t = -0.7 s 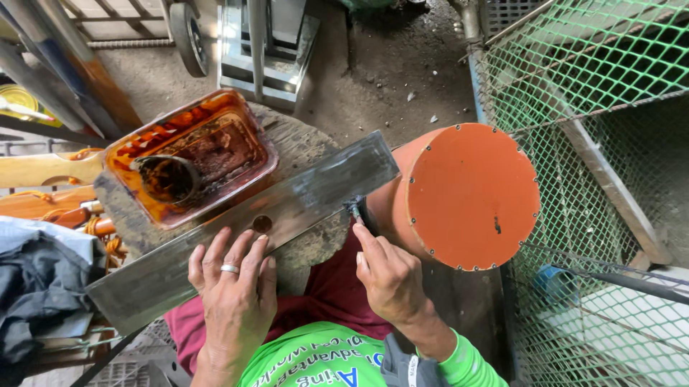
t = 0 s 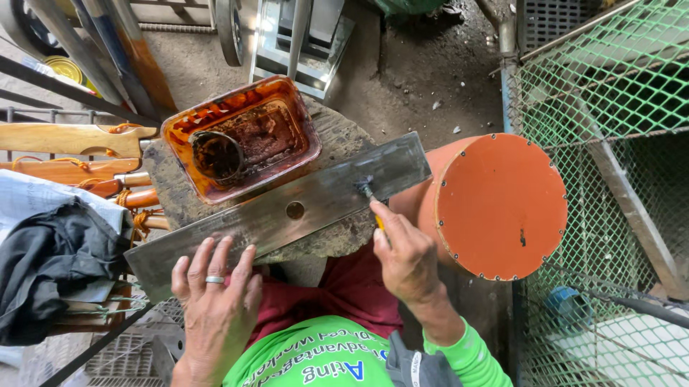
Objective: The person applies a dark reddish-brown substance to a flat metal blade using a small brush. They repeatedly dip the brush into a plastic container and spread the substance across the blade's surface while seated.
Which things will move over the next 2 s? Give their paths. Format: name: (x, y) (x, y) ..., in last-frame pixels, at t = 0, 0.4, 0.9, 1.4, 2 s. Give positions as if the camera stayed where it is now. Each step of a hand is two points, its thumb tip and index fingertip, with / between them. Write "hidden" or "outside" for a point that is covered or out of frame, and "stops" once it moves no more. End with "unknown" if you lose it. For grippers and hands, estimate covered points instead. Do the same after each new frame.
flat metal blade with center hole: (286, 215) (287, 217) (287, 213) (283, 216) (300, 205)
small yellow-handled brush: (377, 211) (371, 265) (374, 295) (368, 306) (358, 319)
left hand: (255, 278)/(248, 249) (220, 281)/(235, 244) (207, 290)/(233, 244) (196, 301)/(215, 261) (178, 291)/(191, 244)
right hand: (368, 237)/(360, 207) (377, 283)/(369, 253) (385, 314)/(375, 286) (377, 324)/(367, 295) (366, 337)/(355, 310)

